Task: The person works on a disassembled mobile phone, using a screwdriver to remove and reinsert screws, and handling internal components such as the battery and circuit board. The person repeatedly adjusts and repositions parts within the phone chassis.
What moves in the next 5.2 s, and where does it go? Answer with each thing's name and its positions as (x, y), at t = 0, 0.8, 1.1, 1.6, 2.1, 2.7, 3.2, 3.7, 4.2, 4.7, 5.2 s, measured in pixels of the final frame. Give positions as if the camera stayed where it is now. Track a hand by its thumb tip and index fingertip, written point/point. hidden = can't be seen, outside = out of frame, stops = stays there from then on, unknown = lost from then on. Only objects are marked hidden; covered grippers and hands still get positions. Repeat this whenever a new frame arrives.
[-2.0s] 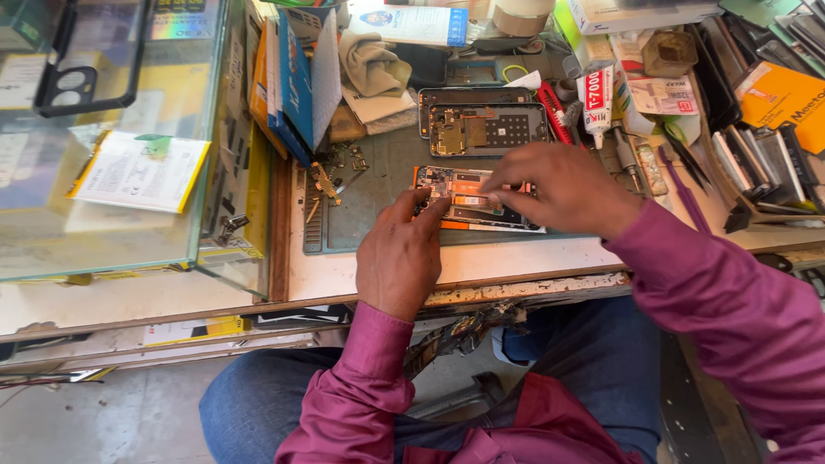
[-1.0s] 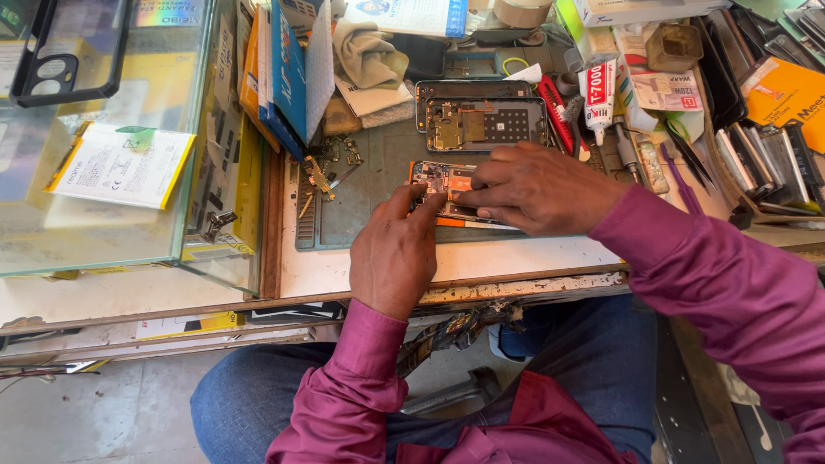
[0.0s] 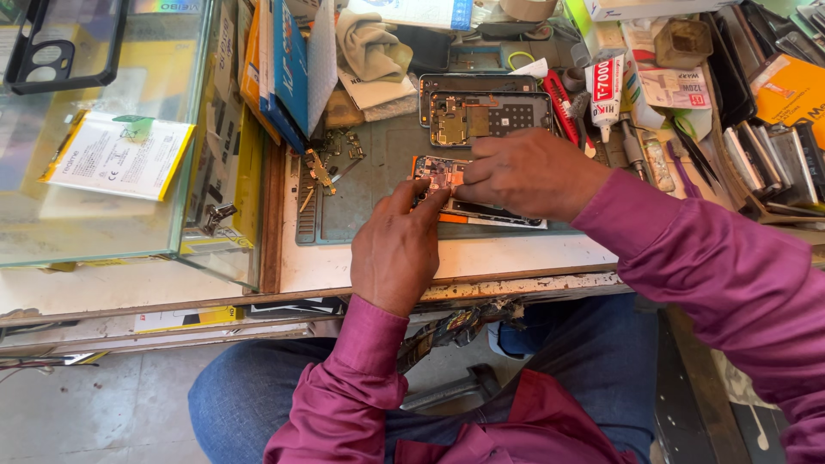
left hand: (429, 216)/(444, 188) (429, 215)/(438, 186) (430, 218)/(438, 192) (425, 220)/(442, 190) (429, 207)/(442, 196) (445, 191)/(419, 160) (444, 186)/(394, 123) (439, 183)/(393, 122) (440, 190)/(404, 119) (443, 185)/(413, 123) (445, 195)/(409, 116)
right hand: (481, 194)/(461, 191) (479, 193)/(450, 192) (485, 194)/(454, 194) (493, 193)/(455, 199) (481, 204)/(464, 199) (486, 192)/(461, 193) (488, 191)/(455, 193) (495, 204)/(459, 200) (505, 202)/(458, 196) (461, 186)/(470, 178) (452, 193)/(468, 175)

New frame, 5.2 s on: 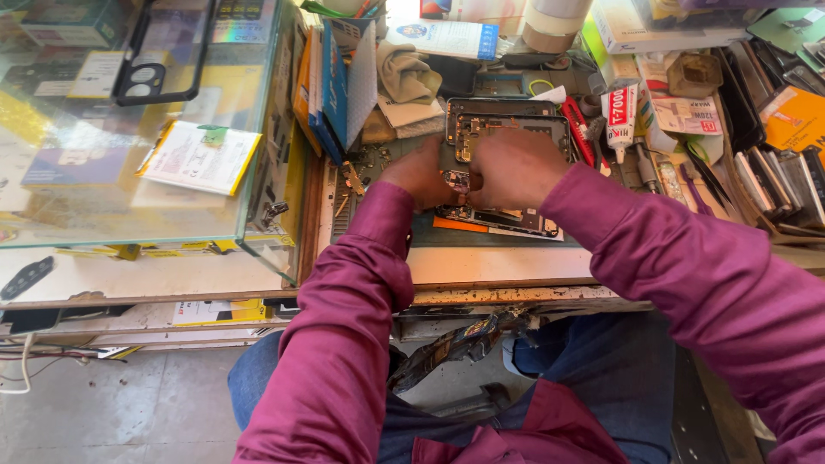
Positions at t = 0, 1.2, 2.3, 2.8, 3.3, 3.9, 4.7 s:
white phone battery with yellow edges: (200, 157) (200, 157) (528, 204) (521, 204) (515, 203) stops
right hand: (472, 203)/(488, 187) (190, 204)/(196, 108) (536, 232)/(536, 195) (529, 233)/(524, 199) (520, 228)/(514, 196) (513, 218)/(516, 201) (510, 220)/(513, 203)

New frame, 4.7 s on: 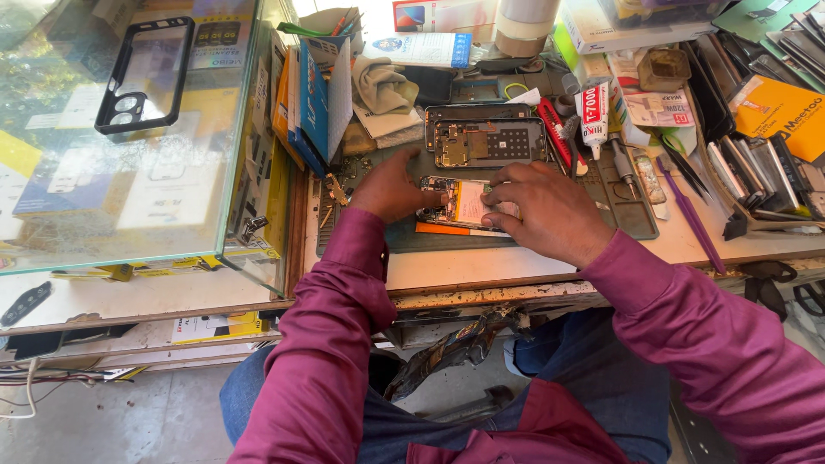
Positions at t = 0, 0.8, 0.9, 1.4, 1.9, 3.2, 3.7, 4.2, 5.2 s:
left hand: (444, 205)/(413, 151) (443, 201)/(418, 149) (442, 206)/(420, 148) (445, 204)/(414, 149) (474, 269)/(452, 215) (478, 269)/(453, 214) (478, 270)/(453, 212) (478, 269)/(454, 215) (476, 263)/(453, 208)
right hand: (484, 222)/(487, 205) (489, 222)/(490, 208) (491, 223)/(489, 208) (492, 219)/(490, 207) (479, 215)/(469, 181) (468, 203)/(448, 185) (474, 208)/(447, 190) (472, 202)/(448, 189) (464, 204)/(447, 186)

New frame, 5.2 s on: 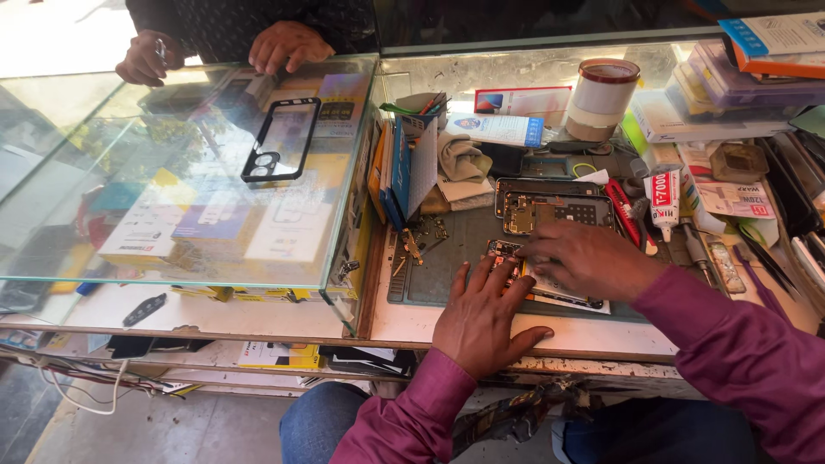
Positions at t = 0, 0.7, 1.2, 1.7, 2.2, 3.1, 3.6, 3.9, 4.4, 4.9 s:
white phone battery with yellow edges: (549, 281) (544, 264) (540, 262) (544, 267) (553, 270) stops
left hand: (548, 333)/(528, 276) (532, 307)/(492, 253) (532, 309)/(495, 255) (531, 313)/(501, 258) (530, 311)/(501, 259) (535, 317)/(509, 264) (530, 312)/(505, 257) (531, 306)/(493, 253) (528, 307)/(491, 251) (525, 299)/(478, 241)
right hand: (538, 273)/(521, 254) (547, 289)/(531, 270) (532, 282)/(518, 267) (527, 272)/(529, 261) (518, 260)/(523, 255) (520, 265)/(524, 260) (520, 261)/(522, 255) (520, 262)/(523, 257) (521, 258)/(527, 258) (534, 267)/(523, 253)

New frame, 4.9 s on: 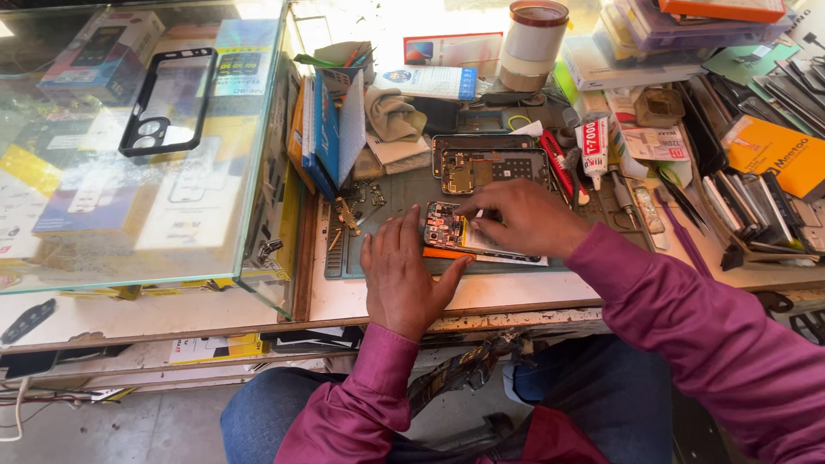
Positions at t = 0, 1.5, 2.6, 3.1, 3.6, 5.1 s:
black phone midframe with blue rim: (495, 170) (494, 170) (488, 151) (488, 153) (488, 214) (480, 221)
left hand: (464, 260)/(412, 205) (457, 253)/(415, 235) (456, 257)/(415, 245) (446, 243)/(417, 236) (448, 250)/(419, 226) (450, 254)/(437, 182)
right hand: (472, 227)/(460, 213) (528, 182)/(507, 129) (534, 131)/(529, 127) (549, 136)/(534, 112) (535, 237)/(529, 224) (482, 266)/(457, 207)

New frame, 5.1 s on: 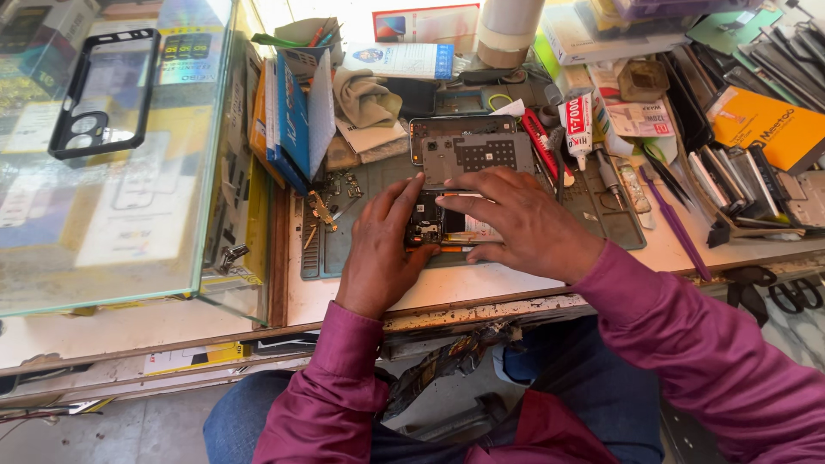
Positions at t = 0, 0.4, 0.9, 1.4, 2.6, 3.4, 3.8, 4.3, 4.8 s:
black phone midframe with blue rim: (467, 217) (471, 219) (485, 236) (490, 240) (489, 235) (488, 226) (488, 223) (488, 221) hidden
left hand: (436, 249)/(419, 172) (426, 243)/(429, 194) (428, 242)/(432, 224) (433, 247)/(433, 229) (430, 240)/(433, 221) stops
right hand: (470, 261)/(442, 200) (488, 189)/(470, 173) (467, 231)/(461, 225) (463, 235)/(461, 229) (457, 223)/(437, 213) (450, 225)/(451, 214) (452, 224)/(458, 212) (453, 219)/(460, 211) (450, 226)/(455, 213)

